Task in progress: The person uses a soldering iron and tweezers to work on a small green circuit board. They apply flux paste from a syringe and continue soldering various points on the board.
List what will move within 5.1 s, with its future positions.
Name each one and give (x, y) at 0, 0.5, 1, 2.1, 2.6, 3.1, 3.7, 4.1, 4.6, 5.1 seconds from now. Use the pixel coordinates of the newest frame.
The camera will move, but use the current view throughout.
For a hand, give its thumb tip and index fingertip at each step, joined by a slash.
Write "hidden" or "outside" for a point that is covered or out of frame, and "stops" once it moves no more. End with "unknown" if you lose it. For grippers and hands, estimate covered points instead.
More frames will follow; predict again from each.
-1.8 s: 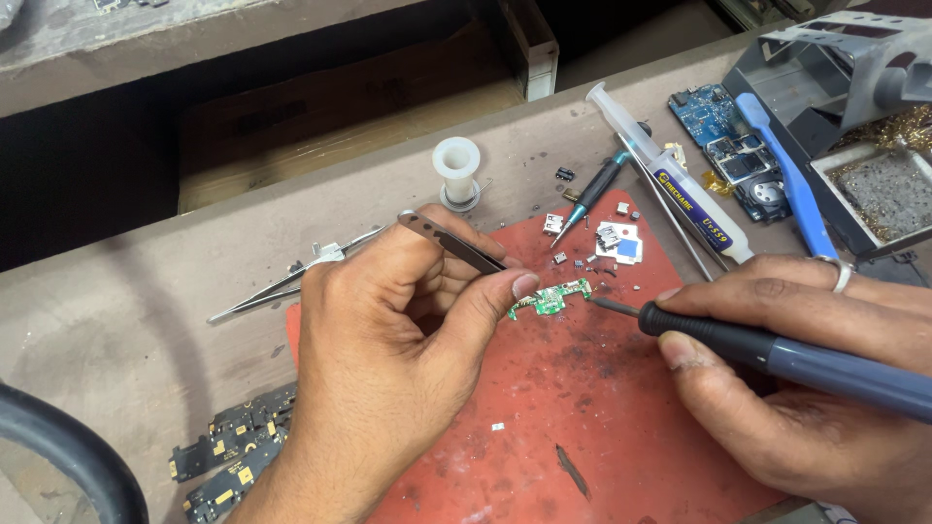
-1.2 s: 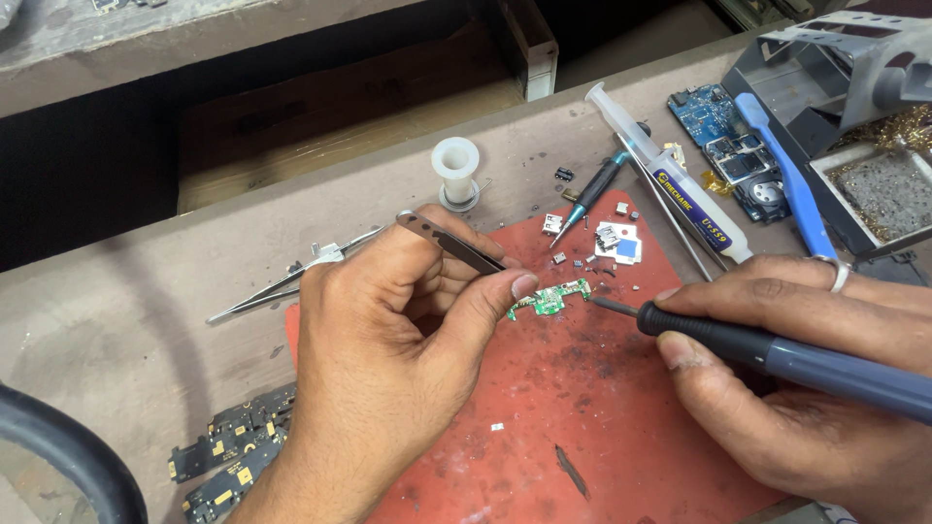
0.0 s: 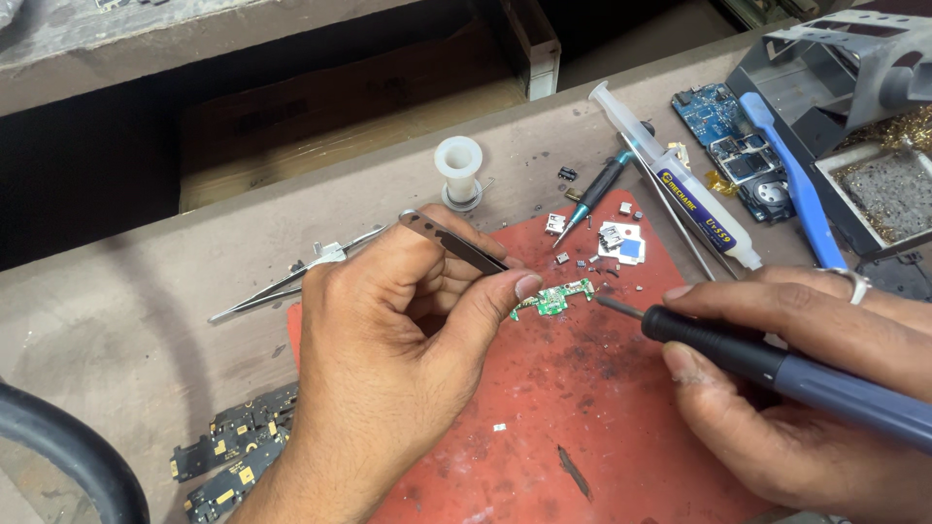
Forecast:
blue and black soldering iron: (769, 367) (760, 354) (728, 393) (695, 411) (678, 429) (683, 425) (788, 356) (796, 282) (791, 289) (788, 291)
right hand: (673, 343)/(676, 293) (665, 340)/(679, 298) (633, 376)/(667, 314) (628, 376)/(649, 322) (610, 378)/(637, 328) (606, 379)/(637, 331) (697, 340)/(699, 292) (710, 311)/(702, 279) (703, 310)/(694, 278) (701, 311)/(687, 285)

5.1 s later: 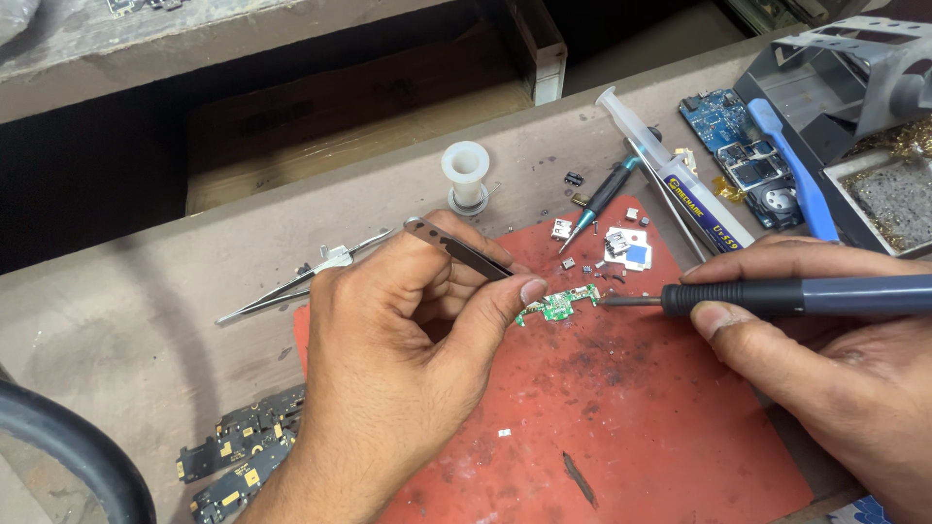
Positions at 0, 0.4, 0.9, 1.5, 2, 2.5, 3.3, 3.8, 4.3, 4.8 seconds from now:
blue and black soldering iron: (794, 297) (793, 311) (793, 309) (803, 299) (774, 302) (766, 301) stops
right hand: (707, 317)/(692, 290) (704, 329)/(691, 299) (704, 324)/(685, 300) (710, 318)/(698, 287) (687, 313)/(690, 285) (688, 312)/(686, 282) (683, 313)/(687, 285) (688, 315)/(690, 287) (685, 304)/(683, 280) (682, 309)/(679, 282)

